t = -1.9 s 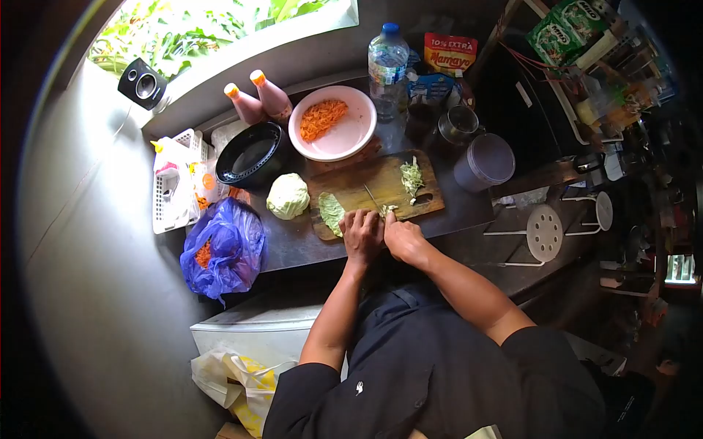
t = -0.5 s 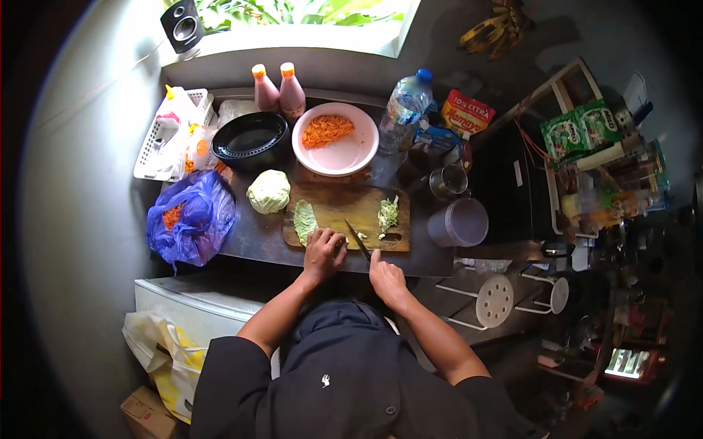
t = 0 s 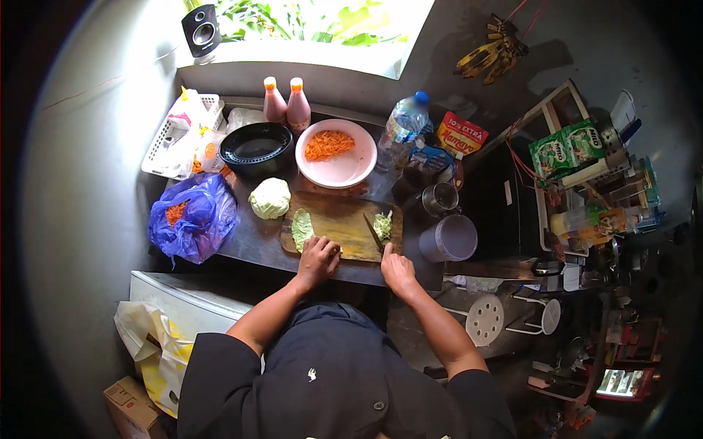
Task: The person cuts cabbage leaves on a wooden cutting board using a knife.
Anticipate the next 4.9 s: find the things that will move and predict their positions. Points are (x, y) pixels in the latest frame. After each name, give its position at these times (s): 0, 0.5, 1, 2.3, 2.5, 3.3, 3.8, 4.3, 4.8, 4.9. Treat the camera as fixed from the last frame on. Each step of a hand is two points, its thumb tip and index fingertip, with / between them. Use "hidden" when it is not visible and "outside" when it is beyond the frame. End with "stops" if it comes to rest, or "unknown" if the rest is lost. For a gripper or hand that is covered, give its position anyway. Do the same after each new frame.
kitchen knife: (375, 235) (372, 243) (360, 240) (350, 239) (348, 239) (348, 233) (345, 239) stops
left hand: (339, 252)/(337, 246) (335, 258)/(339, 248) (336, 255)/(349, 239) (334, 260)/(347, 239) (334, 259)/(348, 239) (333, 260)/(342, 239) stops
right hand: (389, 257)/(391, 250) (388, 256)/(395, 252) (366, 257)/(375, 256) (355, 263)/(358, 261) (353, 266)/(356, 263) (353, 258)/(357, 252) (349, 267)/(353, 262) (351, 263)/(355, 258) (347, 259)/(351, 255) (349, 268)/(353, 262)

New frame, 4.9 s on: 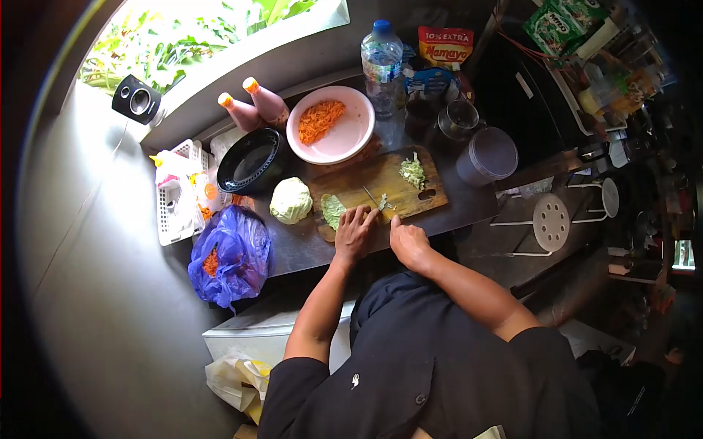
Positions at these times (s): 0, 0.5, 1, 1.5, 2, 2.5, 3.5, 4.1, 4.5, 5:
kitchen knife: (377, 204) (372, 199) (370, 200) (383, 206) (401, 207) (404, 208) (389, 203) (392, 210) (389, 208) (385, 205)
right hand: (398, 230)/(400, 222) (393, 220)/(394, 213) (389, 220)/(391, 214) (408, 236)/(407, 222) (428, 229)/(426, 213) (426, 223)/(431, 212) (406, 224)/(413, 219) (414, 234)/(416, 229) (413, 236)/(414, 229) (407, 232)/(409, 226)

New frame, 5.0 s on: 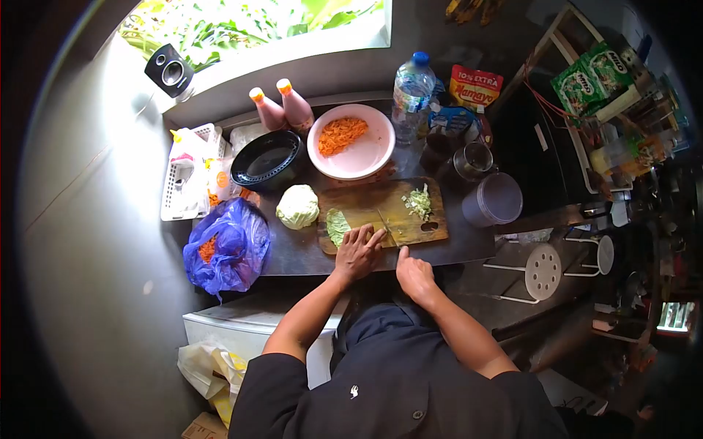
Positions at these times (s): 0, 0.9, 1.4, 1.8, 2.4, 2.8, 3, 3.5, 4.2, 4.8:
kitchen knife: (388, 229) (383, 225) (384, 227) (381, 227) (379, 225) (379, 224) (378, 228) (375, 224) stops
right hand: (404, 259)/(407, 253) (402, 258)/(404, 247) (402, 259)/(403, 248) (401, 264)/(402, 251) (398, 260)/(400, 245) (398, 258)/(399, 245) (399, 265)/(400, 253) (396, 258)/(398, 246) (395, 262)/(396, 246) (393, 271)/(395, 256)

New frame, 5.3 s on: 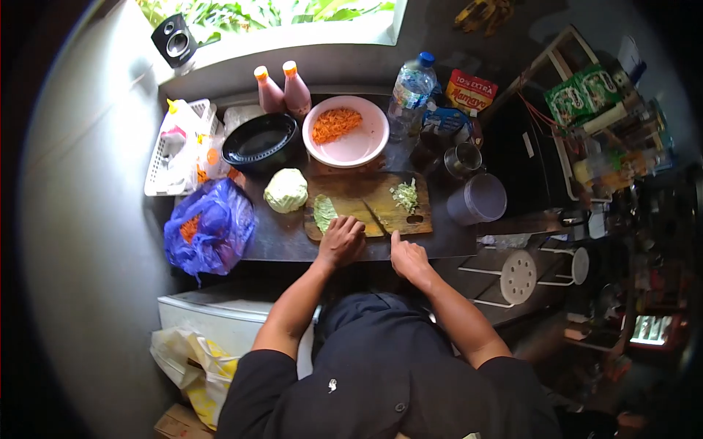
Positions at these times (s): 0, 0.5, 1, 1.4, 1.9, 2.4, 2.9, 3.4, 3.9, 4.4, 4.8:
kitchen knife: (377, 219) (373, 221) (366, 222) (365, 221) (366, 226) (367, 228) (361, 217) (362, 216) (370, 219) (364, 223) (383, 216)
left hand: (363, 236)/(361, 228) (360, 236)/(357, 228) (360, 232)/(361, 224) (360, 232)/(361, 223) (361, 230)/(360, 222) (360, 229)/(358, 221) (359, 228)/(357, 220) (359, 230)/(360, 221) (329, 225)/(328, 211) (343, 233)/(334, 215) (344, 235)/(334, 217)
right hand: (400, 252)/(400, 231) (387, 257)/(393, 240) (384, 256)/(387, 245) (381, 253)/(384, 241) (383, 256)/(385, 248) (383, 257)/(385, 250) (377, 254)/(380, 243) (377, 250)/(380, 236) (391, 254)/(391, 232) (384, 251)/(389, 242) (400, 248)/(403, 237)

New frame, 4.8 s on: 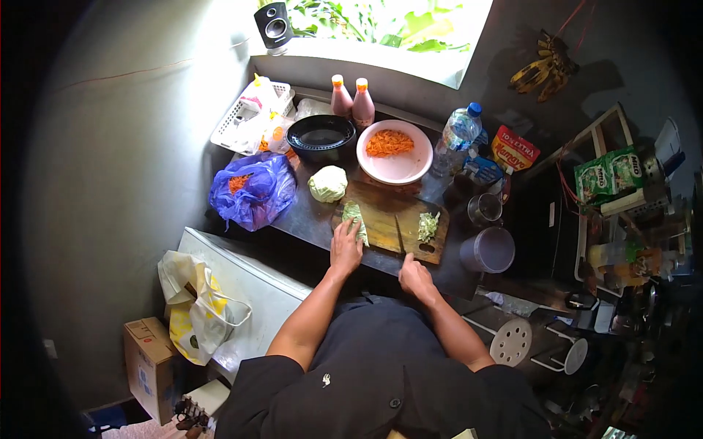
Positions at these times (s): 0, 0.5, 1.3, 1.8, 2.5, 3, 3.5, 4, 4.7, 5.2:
kitchen knife: (400, 235) (394, 235) (386, 231) (385, 235) (382, 225) (378, 211) (386, 234) (379, 213) (386, 236) (377, 233)
cabbage leaf: (355, 222) (377, 228) (376, 217) (377, 216) (377, 215) (376, 214) (379, 219) (377, 217) stops
left hand: (361, 237)/(359, 219) (379, 243)/(377, 222) (380, 230)/(369, 206) (381, 230)/(371, 205) unknown
right hand: (404, 267)/(411, 259) (392, 264)/(402, 259) (388, 258)/(398, 252) (393, 264)/(399, 258) (391, 248)/(396, 246) (383, 231)/(390, 225) (396, 262)/(400, 255) (386, 225)/(392, 227) (400, 262)/(403, 257) (389, 263)/(392, 254)

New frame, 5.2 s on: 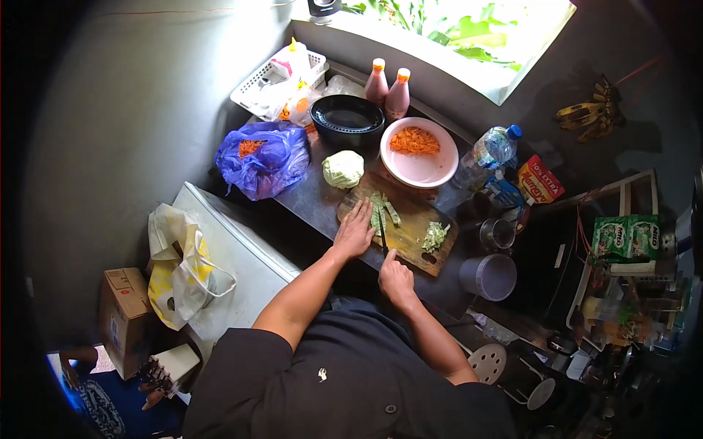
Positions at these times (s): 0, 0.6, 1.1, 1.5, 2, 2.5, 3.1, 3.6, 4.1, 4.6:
kitchen knife: (383, 232) (377, 214) (377, 209) (389, 230) (378, 210) (407, 228) (379, 221) (427, 247) (412, 247) (410, 244)
cabbage leaf: (382, 212) (381, 210) (382, 211) (385, 210) (385, 210) (385, 210) (365, 196) stops
narrow cabbage strip: hidden hidden hidden (366, 214) (358, 210) (342, 202) (352, 214) (403, 239) (403, 240) (393, 234)
left hand: (374, 227)/(370, 199) (373, 227)/(370, 198) (371, 228)/(368, 198) (360, 224)/(365, 202) (355, 216)/(355, 206) (339, 201)/(343, 199) (351, 212)/(353, 211) (401, 237)/(405, 232) (401, 239)/(406, 230) (400, 246)/(408, 240)
right hand: (389, 266)/(393, 257) (380, 241)/(386, 235) (384, 239)/(390, 229) (399, 267)/(405, 252) (388, 237)/(391, 227) (406, 259)/(416, 245) (380, 251)/(389, 245) (421, 268)/(429, 272) (405, 268)/(413, 268) (407, 270)/(411, 265)

